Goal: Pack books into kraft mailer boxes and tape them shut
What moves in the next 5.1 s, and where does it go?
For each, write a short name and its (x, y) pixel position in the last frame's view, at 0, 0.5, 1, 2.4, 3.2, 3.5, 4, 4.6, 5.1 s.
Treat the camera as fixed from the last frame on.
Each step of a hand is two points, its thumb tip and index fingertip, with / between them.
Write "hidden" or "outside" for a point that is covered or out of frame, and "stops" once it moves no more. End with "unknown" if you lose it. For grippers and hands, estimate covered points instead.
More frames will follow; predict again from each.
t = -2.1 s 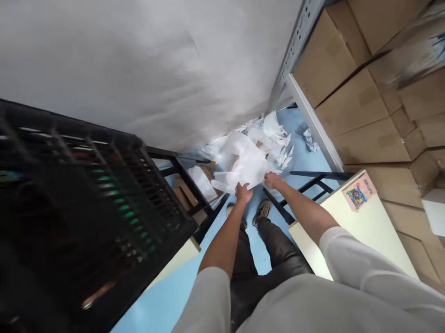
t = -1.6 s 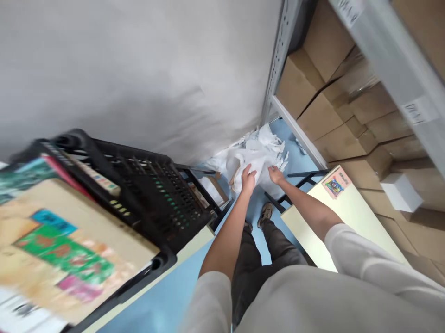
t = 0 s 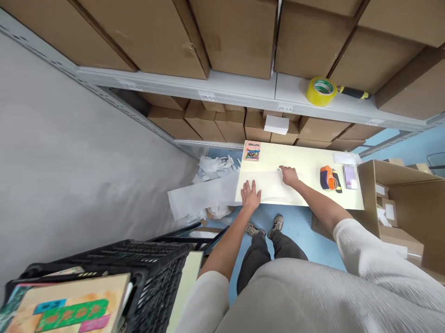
white foam wrap sheet: (233, 191) (259, 184) (249, 186) (244, 183) (244, 183) (244, 183) (244, 183) (281, 192) (270, 185)
small pink book: (252, 152) (252, 152) (252, 152) (221, 151) (253, 166) (275, 185) (273, 197) (271, 202) (271, 202)
left hand: (178, 193)/(173, 183) (182, 189)/(176, 178) (182, 190)/(176, 178) (172, 185)/(174, 177) (172, 185)/(173, 176) (172, 185)/(172, 176) (193, 194)/(193, 183) (193, 196)/(195, 187) (192, 196)/(195, 186)
right hand: (205, 179)/(198, 170) (193, 185)/(191, 176) (187, 186)/(189, 175) (175, 164)/(179, 164) (198, 169)/(200, 171) (213, 182)/(214, 185) (209, 194)/(207, 192) (218, 190)/(221, 189) (200, 188)/(200, 188)

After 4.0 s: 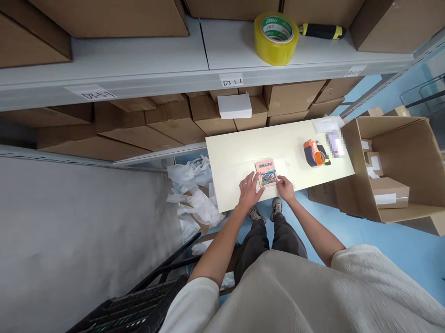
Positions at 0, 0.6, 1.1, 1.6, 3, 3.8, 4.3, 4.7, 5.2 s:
white foam wrap sheet: (235, 179) (278, 170) (265, 169) (263, 174) (243, 173) (267, 173) (265, 179) stops
small pink book: (266, 172) (263, 175) (263, 175) (264, 172) (244, 171) (268, 171) (275, 171) stops
black and yellow utility knife: (324, 154) (324, 154) (324, 154) (324, 154) (324, 154) (324, 154) (324, 154) (336, 152) (340, 131)
left hand: (180, 188)/(177, 175) (181, 190)/(181, 179) (180, 191)/(180, 178) (179, 191)/(184, 181) (165, 186)/(156, 178) (185, 184)/(184, 174) stops
right hand: (197, 183)/(195, 180) (206, 174)/(209, 171) (186, 179)/(186, 179) (194, 177)/(191, 173) (179, 180)/(177, 177) (196, 173)/(195, 168) (237, 155)/(235, 153) (232, 152)/(235, 153) (238, 145)/(240, 141)

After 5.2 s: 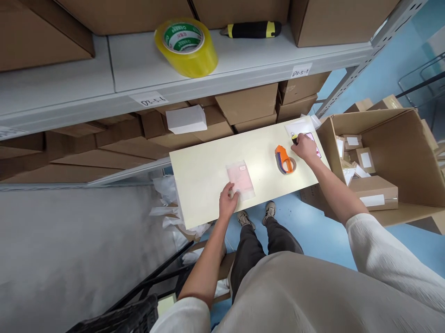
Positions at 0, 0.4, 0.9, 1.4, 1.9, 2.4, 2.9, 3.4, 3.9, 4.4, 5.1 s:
black and yellow utility knife: (296, 141) (258, 162) (221, 194) (215, 188) (212, 189) (211, 190) (215, 196) (220, 205) (225, 210) (229, 214) (234, 217)
left hand: (157, 194)/(154, 186) (155, 194)/(155, 186) (132, 196)/(138, 188) (133, 198)/(136, 185) (134, 195)/(135, 181) (135, 189)/(135, 177) (136, 189)/(135, 176) (135, 190)/(135, 177) (136, 203)/(136, 189) (139, 207)/(137, 189) (137, 207)/(137, 196)
right hand: (213, 150)/(215, 146) (176, 154)/(178, 155) (145, 184)/(148, 183) (141, 187)/(147, 190) (138, 194)/(143, 191) (135, 196)/(141, 192) (136, 200)/(142, 196) (139, 208)/(144, 203) (141, 214)/(147, 209) (143, 221)/(148, 216) (146, 229)/(151, 224)

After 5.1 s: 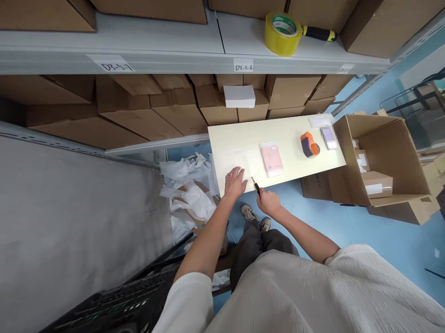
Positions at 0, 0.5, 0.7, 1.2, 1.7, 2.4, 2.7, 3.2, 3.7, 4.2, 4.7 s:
black and yellow utility knife: (257, 187) (260, 192) (261, 194) (276, 172) (307, 167) (390, 45) (364, 30) (294, 40) stops
white foam offcut: hidden (232, 173) (232, 173) (232, 173) (232, 173) (232, 173) (232, 173) (232, 173) (226, 157) (219, 164) (212, 159)
left hand: (165, 182)/(164, 172) (165, 183)/(164, 171) (165, 183)/(165, 171) (165, 184)/(165, 172) (163, 184)/(164, 172) (159, 187)/(160, 172) (158, 188)/(159, 172) (160, 187)/(159, 173) (162, 167)/(159, 157) (164, 167)/(155, 156) (152, 173)/(153, 163)
right hand: (178, 197)/(180, 195) (180, 202)/(182, 200) (181, 203)/(183, 201) (187, 175)/(186, 181) (195, 167)/(191, 158) (245, 79)/(243, 69) (237, 65)/(232, 58) (211, 108)/(203, 103) (175, 164)/(170, 156) (172, 166)/(171, 152) (174, 165)/(172, 152)

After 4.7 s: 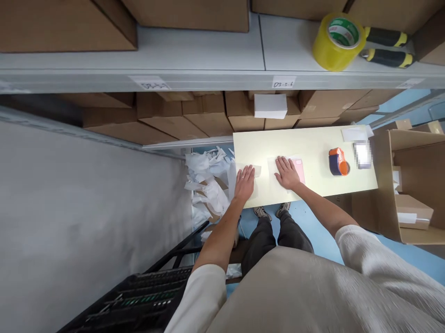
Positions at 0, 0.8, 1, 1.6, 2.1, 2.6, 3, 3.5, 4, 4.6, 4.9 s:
white foam wrap sheet: (286, 172) (286, 172) (286, 172) (286, 172) (295, 181) (310, 185) (316, 185) (287, 187) (273, 183) (232, 153) (228, 151)
small pink book: (296, 170) (296, 170) (296, 170) (296, 170) (294, 172) (294, 180) (293, 182) (278, 180) (273, 176) (238, 152) (233, 150)
white foam offcut: (237, 178) (202, 184) (193, 182) (203, 190) (207, 200) stops
left hand: (172, 181)/(174, 170) (116, 201)/(121, 197) (114, 204)/(119, 200) (129, 203)/(130, 191) (177, 182)/(180, 172) (201, 180)/(205, 174) (194, 177)/(197, 175) (177, 181)/(178, 176) (180, 181)/(181, 176) (163, 170)/(163, 162) (163, 169)/(163, 160)
right hand: (194, 176)/(194, 161) (196, 175)/(196, 160) (196, 175)/(196, 161) (196, 174)/(196, 160) (208, 170)/(206, 159) (221, 171)/(219, 167) (217, 168)/(215, 165) (204, 177)/(202, 173) (198, 176)/(200, 169) (176, 156)/(176, 149) (175, 154)/(174, 150)

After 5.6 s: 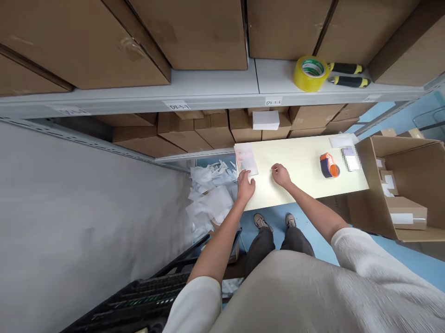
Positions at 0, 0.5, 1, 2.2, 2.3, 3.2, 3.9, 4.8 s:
left hand: (171, 181)/(171, 173) (199, 193)/(196, 184) (199, 213)/(194, 203) outside outside outside outside unknown
right hand: (193, 174)/(190, 172) (221, 183)/(217, 181) (218, 190)/(214, 190) outside outside outside outside outside

